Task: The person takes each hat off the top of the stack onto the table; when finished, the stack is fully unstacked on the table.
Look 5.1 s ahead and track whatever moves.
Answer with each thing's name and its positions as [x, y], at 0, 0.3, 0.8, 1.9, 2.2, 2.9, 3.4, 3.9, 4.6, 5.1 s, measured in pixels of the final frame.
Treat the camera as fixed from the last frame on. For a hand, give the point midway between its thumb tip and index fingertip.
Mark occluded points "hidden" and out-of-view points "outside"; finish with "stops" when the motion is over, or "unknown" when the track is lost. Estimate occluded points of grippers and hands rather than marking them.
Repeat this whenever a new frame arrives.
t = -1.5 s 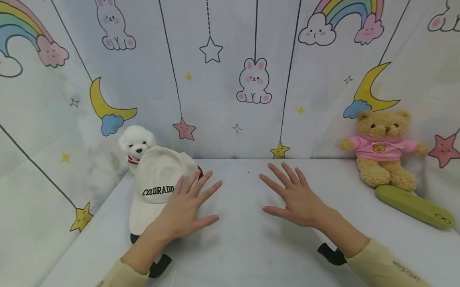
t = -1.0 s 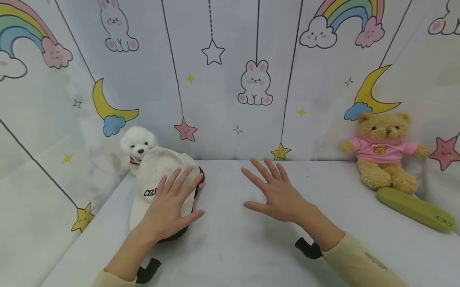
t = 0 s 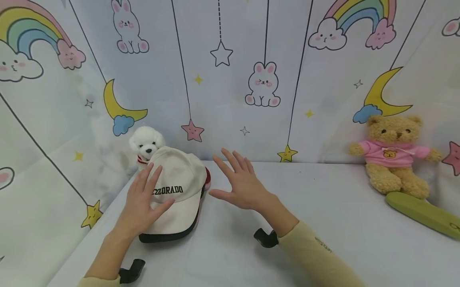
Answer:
cream Colorado baseball cap: [168, 188] [168, 188] [168, 188] [169, 188] [169, 188] [169, 188] [168, 186] [170, 180] [178, 174] [188, 172]
left hand: [168, 183] [159, 182] [149, 183] [149, 191] [150, 194] [151, 198] [150, 195] [151, 188] [158, 183] [166, 181]
right hand: [213, 174] [205, 172] [197, 169] [190, 166] [190, 170] [190, 172] [190, 170] [191, 164] [200, 156] [210, 154]

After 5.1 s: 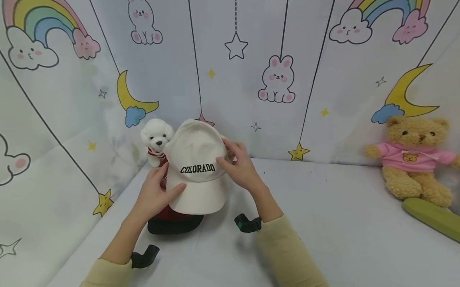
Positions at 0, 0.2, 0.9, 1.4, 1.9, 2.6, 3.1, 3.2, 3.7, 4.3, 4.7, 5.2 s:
cream Colorado baseball cap: [198, 167] [203, 166] [225, 166] [239, 167] [244, 174] [246, 181] [246, 182] [246, 182] [246, 182] [244, 178] [244, 175] [243, 175]
left hand: [175, 174] [181, 173] [203, 171] [219, 173] [226, 184] [229, 189] [230, 190] [228, 188] [210, 187] [182, 186] [168, 184] [162, 185]
right hand: [220, 149] [225, 149] [246, 150] [260, 152] [263, 162] [265, 168] [267, 169] [265, 168] [249, 179] [244, 176] [244, 173] [244, 171]

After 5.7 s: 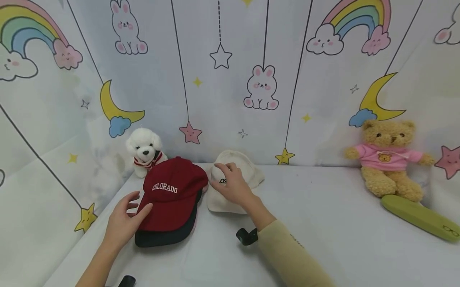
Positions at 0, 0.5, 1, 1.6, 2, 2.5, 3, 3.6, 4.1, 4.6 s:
dark red Colorado baseball cap: [166, 191] [166, 191] [166, 191] [166, 191] [166, 188] [167, 183] [172, 179] [186, 167] [207, 159] [232, 159]
left hand: [144, 199] [143, 203] [144, 205] [146, 205] [144, 201] [146, 198] [151, 194] [165, 181] [187, 172] [214, 171]
right hand: [214, 174] [192, 178] [188, 183] [186, 182] [188, 178] [190, 171] [194, 164] [210, 153] [230, 144] [254, 145]

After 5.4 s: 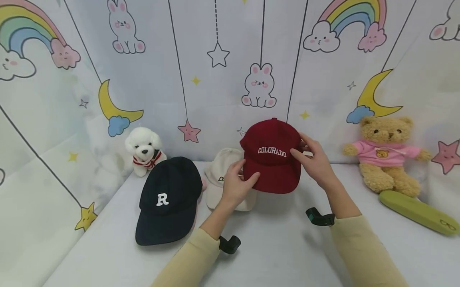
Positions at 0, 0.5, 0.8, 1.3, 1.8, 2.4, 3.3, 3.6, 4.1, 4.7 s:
dark red Colorado baseball cap: [272, 155] [288, 167] [289, 175] [289, 179] [289, 179] [288, 179] [284, 178] stops
left hand: [255, 167] [271, 178] [274, 188] [275, 195] [264, 189] [248, 187] [216, 184] [200, 182] [171, 182] [151, 187]
right hand: [296, 141] [309, 152] [307, 163] [306, 167] [295, 167] [288, 172] [283, 173] [282, 172] [271, 162] [234, 159]

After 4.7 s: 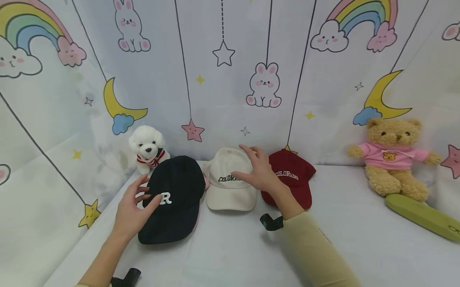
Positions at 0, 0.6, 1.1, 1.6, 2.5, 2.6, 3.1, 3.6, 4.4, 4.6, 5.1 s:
black baseball cap with white R: [170, 199] [170, 199] [170, 199] [170, 199] [169, 199] [169, 199] [169, 198] [170, 197] [174, 192] [175, 190] [184, 185]
left hand: [155, 186] [144, 189] [143, 193] [146, 200] [148, 205] [148, 205] [148, 208] [148, 204] [148, 197] [150, 196] [158, 191]
right hand: [237, 160] [211, 166] [197, 170] [189, 173] [184, 180] [184, 182] [184, 185] [185, 179] [188, 170] [190, 168] [199, 160]

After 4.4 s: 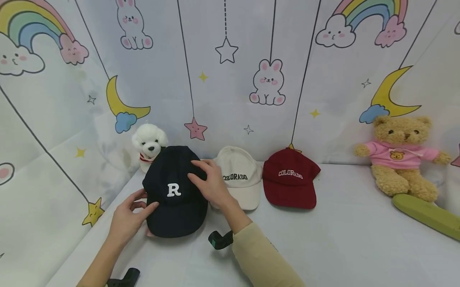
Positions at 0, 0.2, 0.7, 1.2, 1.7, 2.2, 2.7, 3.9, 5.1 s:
black baseball cap with white R: [176, 191] [177, 189] [186, 184] [197, 177] [217, 172] [242, 166] [271, 163] [350, 169] [354, 200]
left hand: [151, 196] [152, 195] [160, 189] [173, 182] [195, 174] [220, 168] [249, 165] [323, 168] [328, 199]
right hand: [191, 168] [192, 166] [201, 159] [214, 153] [235, 149] [260, 145] [291, 142] [374, 147] [359, 185]

